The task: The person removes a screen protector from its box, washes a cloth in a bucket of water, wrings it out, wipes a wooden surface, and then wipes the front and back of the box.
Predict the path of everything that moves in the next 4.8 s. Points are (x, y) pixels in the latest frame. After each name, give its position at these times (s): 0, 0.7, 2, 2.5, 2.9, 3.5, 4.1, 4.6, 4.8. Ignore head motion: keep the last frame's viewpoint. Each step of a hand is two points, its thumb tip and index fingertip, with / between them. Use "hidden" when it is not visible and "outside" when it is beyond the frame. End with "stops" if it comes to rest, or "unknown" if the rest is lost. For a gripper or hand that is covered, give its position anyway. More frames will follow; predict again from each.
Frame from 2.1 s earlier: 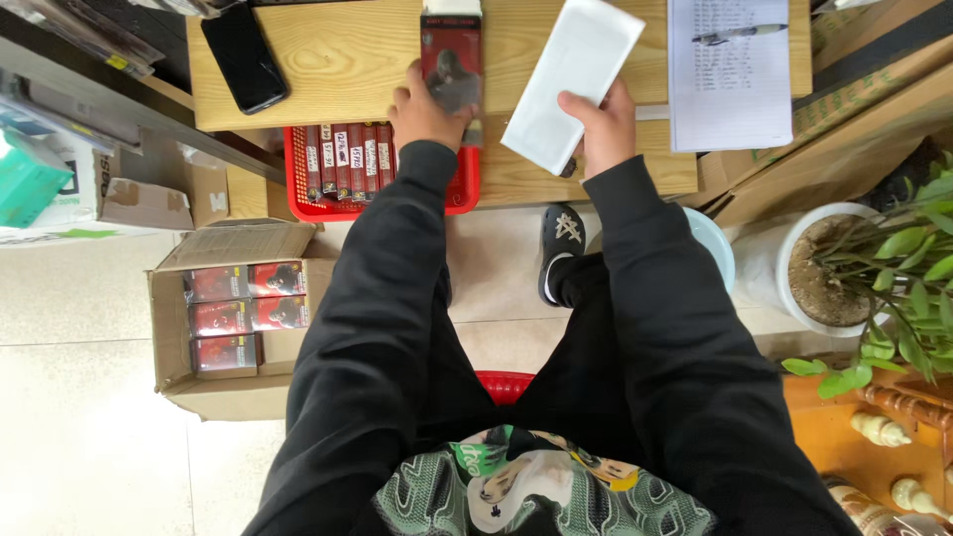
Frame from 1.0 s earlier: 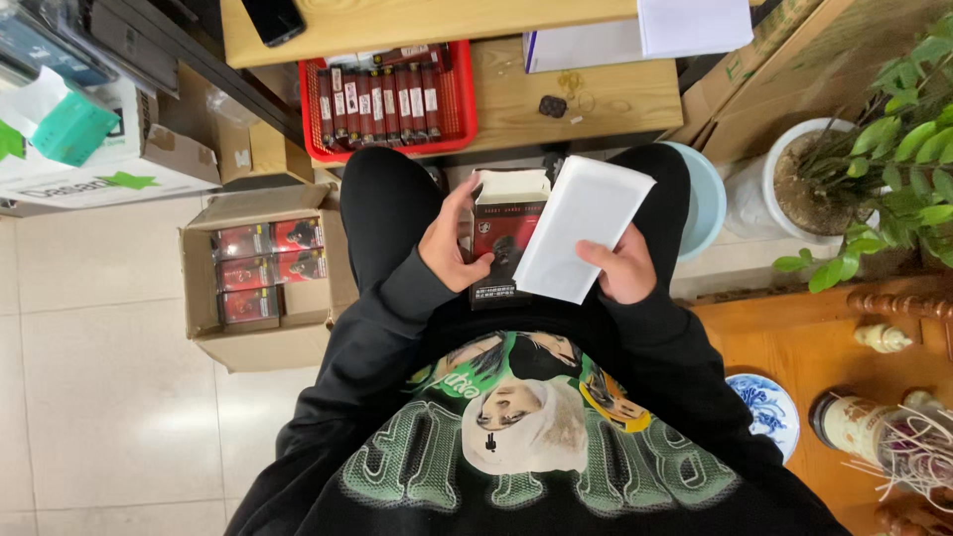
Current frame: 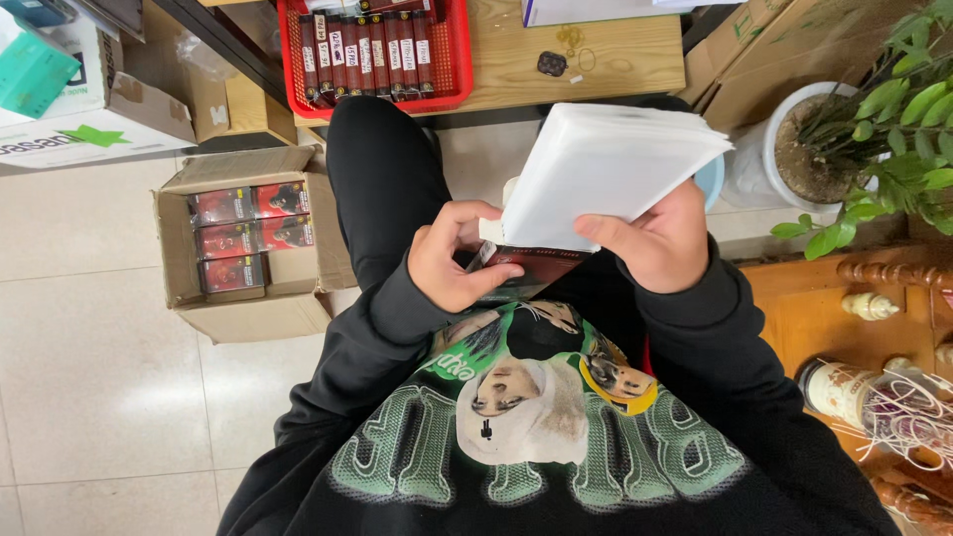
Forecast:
red and black screen protector box: (529, 268) (513, 269) (510, 266) (510, 268) (511, 262) (508, 259) stops
stack of white screen protector sleeves: (608, 176) (515, 231) (509, 233) (508, 235) hidden hidden hidden hidden hidden
left hand: (515, 276)/(492, 224) (508, 281)/(482, 230) (511, 282)/(480, 215) (509, 280)/(489, 234) (496, 264)/(486, 237) (499, 248)/(497, 220) (492, 234)/(497, 220) stops
right hand: (587, 222)/(598, 178) (535, 242)/(535, 238) (527, 254)/(525, 251) (522, 249)/(523, 249) (537, 246)/(537, 232) (533, 246)/(540, 222) (541, 227)/(533, 221) (537, 228)/(532, 225) (532, 241)/(529, 226)

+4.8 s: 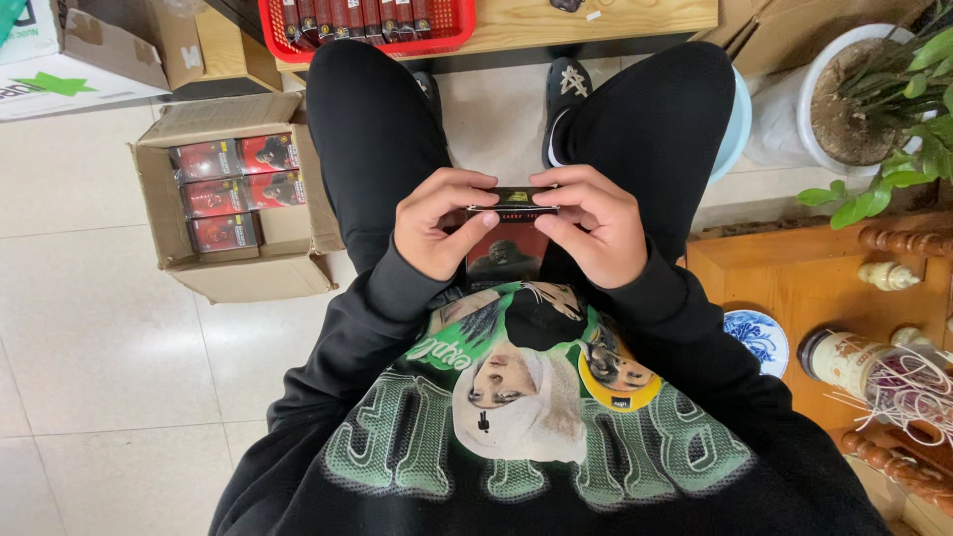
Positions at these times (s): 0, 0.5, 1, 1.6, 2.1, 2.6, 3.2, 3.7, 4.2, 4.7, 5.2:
red and black screen protector box: (508, 241) (510, 218) (503, 78) (437, 120) outside outside outside stops
light blue plastic basin: (736, 125) (736, 125) (736, 125) (736, 125) (736, 125) (720, 44) (752, 68) (906, 60) hidden (564, 104) (508, 118)
grey cloth: hidden hidden hidden hidden (694, 54) (694, 54) (721, 82) (814, 103) (852, 62) (541, 119) (498, 169)
left hand: (495, 217)/(496, 202) (504, 198)/(493, 164) (535, 122)/(483, 27) (382, 67)/(416, 52) outside outside outside (402, 112)/(398, 91) (415, 125)/(410, 99) (385, 11)/outside (404, 59)/(392, 16)
right hand: (539, 221)/(536, 204) (540, 190)/(549, 177) (522, 71)/(542, 68) (503, 119)/(478, 89) (722, 129)/(718, 130) (647, 173)/(642, 172) (687, 202)/(692, 216) (807, 239)/(822, 235) (883, 182)/(903, 125) (653, 167)/(658, 133) (561, 213)/(576, 199)

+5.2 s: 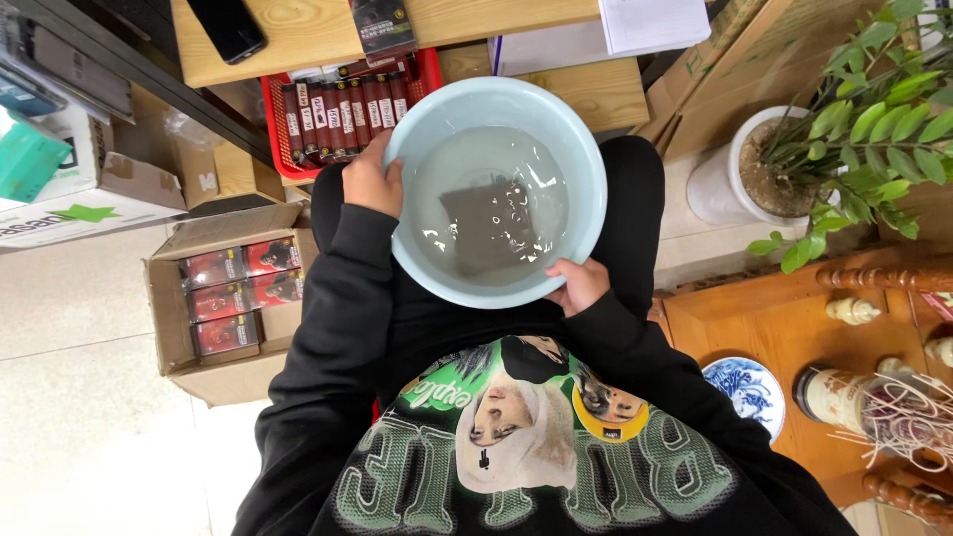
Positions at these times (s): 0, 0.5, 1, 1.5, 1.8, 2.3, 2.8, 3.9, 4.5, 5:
grey cloth: (491, 226) (482, 251) (482, 251) (482, 251) (482, 251) (482, 251) (482, 251) (482, 251) (463, 211) (449, 222)
left hand: (402, 162)/(391, 132) (402, 169)/(392, 137) (535, 225)/(534, 200) (736, 435)/(707, 416) (708, 469)/(676, 452) (453, 120)/(420, 112) (451, 110)/(422, 104) (439, 106)/(419, 109) (401, 163)/(406, 115) (450, 170)/(450, 135)
right hand: (546, 275)/(558, 263) (595, 163)/(613, 190) (504, 80)/(555, 93) (516, 91)/(539, 110) (514, 82)/(522, 95) (536, 94)/(552, 111) (320, 452)/(366, 434) (470, 192)/(483, 181) (497, 176)/(497, 176) (487, 192)/(488, 188)

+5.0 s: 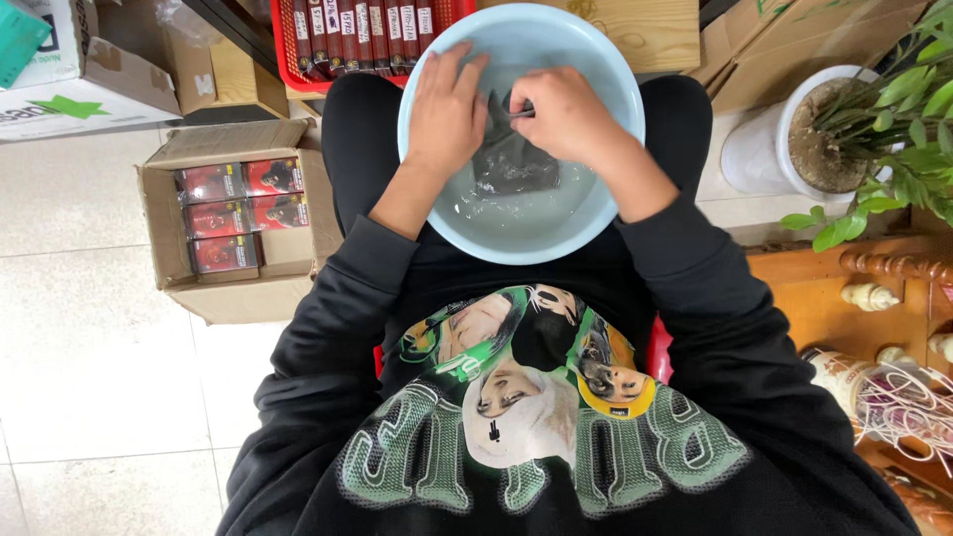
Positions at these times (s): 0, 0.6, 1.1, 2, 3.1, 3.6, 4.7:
grey cloth: (514, 152) (535, 100) (515, 130) (513, 139) (526, 142) (516, 129) (528, 153)
left hand: (481, 98)/(486, 55) (512, 117)/(503, 133) (521, 139)/(507, 141) (485, 138)/(462, 119) (529, 105)/(530, 139) (488, 145)/(485, 108) (524, 94)/(532, 119)
right hand: (518, 129)/(520, 125) (558, 68)/(566, 68) (521, 121)/(539, 129) (537, 143)/(560, 119) (535, 81)/(535, 114) (539, 153)/(544, 123) (538, 74)/(523, 99)

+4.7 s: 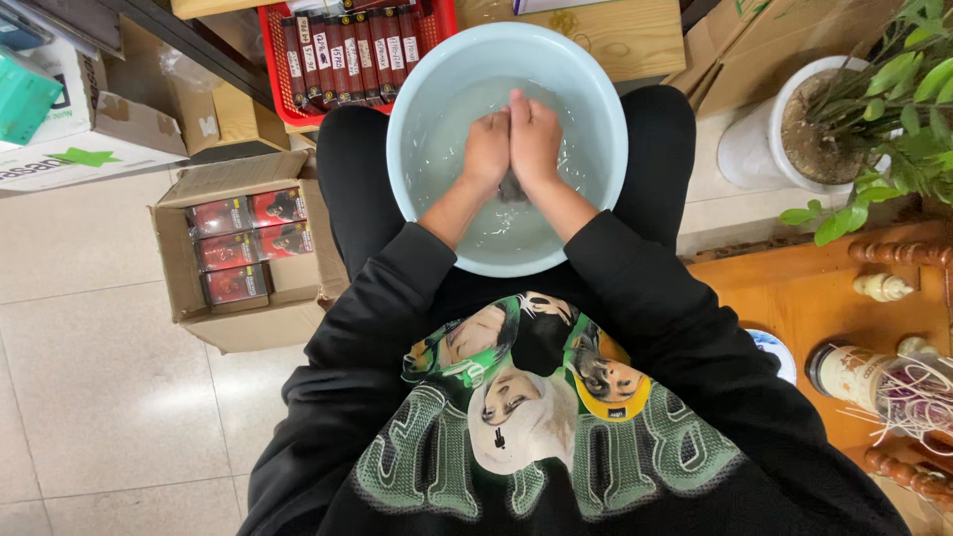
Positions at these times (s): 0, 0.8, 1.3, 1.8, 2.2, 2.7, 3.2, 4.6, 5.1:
grey cloth: (509, 171) (499, 152) (502, 147) (495, 155) (497, 162) (505, 144) (504, 140) (502, 164) (498, 138)
left hand: (503, 115)/(512, 137) (478, 136)/(461, 118) (492, 101)/(478, 141) (490, 104)/(490, 138) (486, 110)/(489, 143) (480, 109)/(469, 126) (474, 92)/(471, 119) (491, 108)/(496, 137) (485, 130)/(466, 126)
right hand: (514, 95)/(503, 119) (519, 150)/(532, 123) (511, 95)/(527, 132) (506, 112)/(508, 152) (503, 110)/(507, 149) (511, 131)/(533, 105) (516, 128)/(525, 143) (502, 114)/(510, 149) (505, 145)/(529, 127)

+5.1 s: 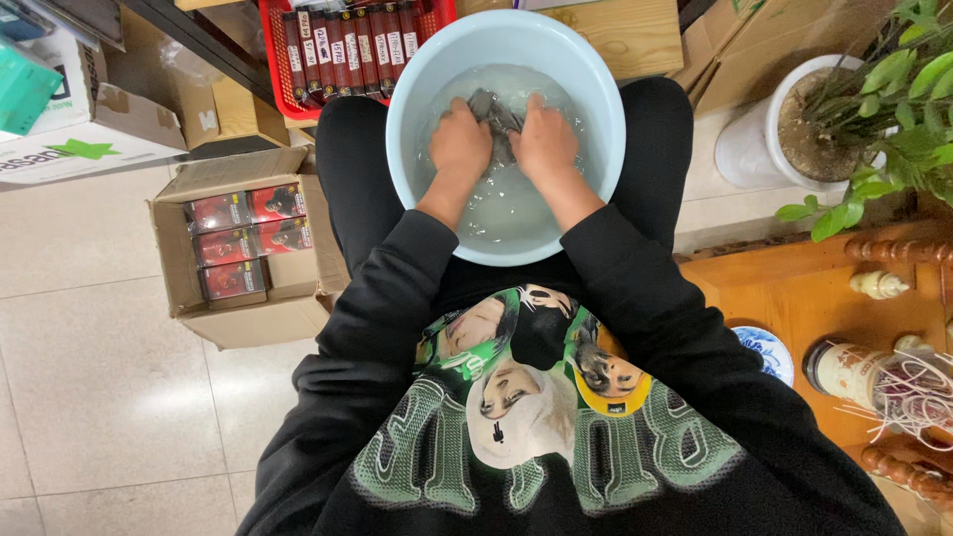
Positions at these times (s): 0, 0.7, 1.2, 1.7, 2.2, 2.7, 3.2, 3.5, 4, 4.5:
grey cloth: (500, 127) (501, 145) (503, 159) (512, 162) (503, 130) (508, 134) (501, 151) (514, 155) (501, 161) (507, 152)
left hand: (488, 118)/(468, 114) (501, 81)/(477, 118) (495, 106)/(497, 129) (504, 113)/(504, 136) (486, 114)/(467, 109) (503, 85)/(490, 121) (498, 89)/(489, 124) (508, 99)/(504, 133) (494, 95)/(505, 122) (497, 107)/(498, 139)
right hand: (507, 134)/(532, 116) (504, 92)/(517, 128) (504, 90)/(518, 129) (511, 84)/(521, 123) (509, 116)/(530, 120) (520, 67)/(538, 107) (509, 92)/(512, 130) (518, 85)/(525, 122) (519, 75)/(538, 113) (510, 77)/(522, 114)

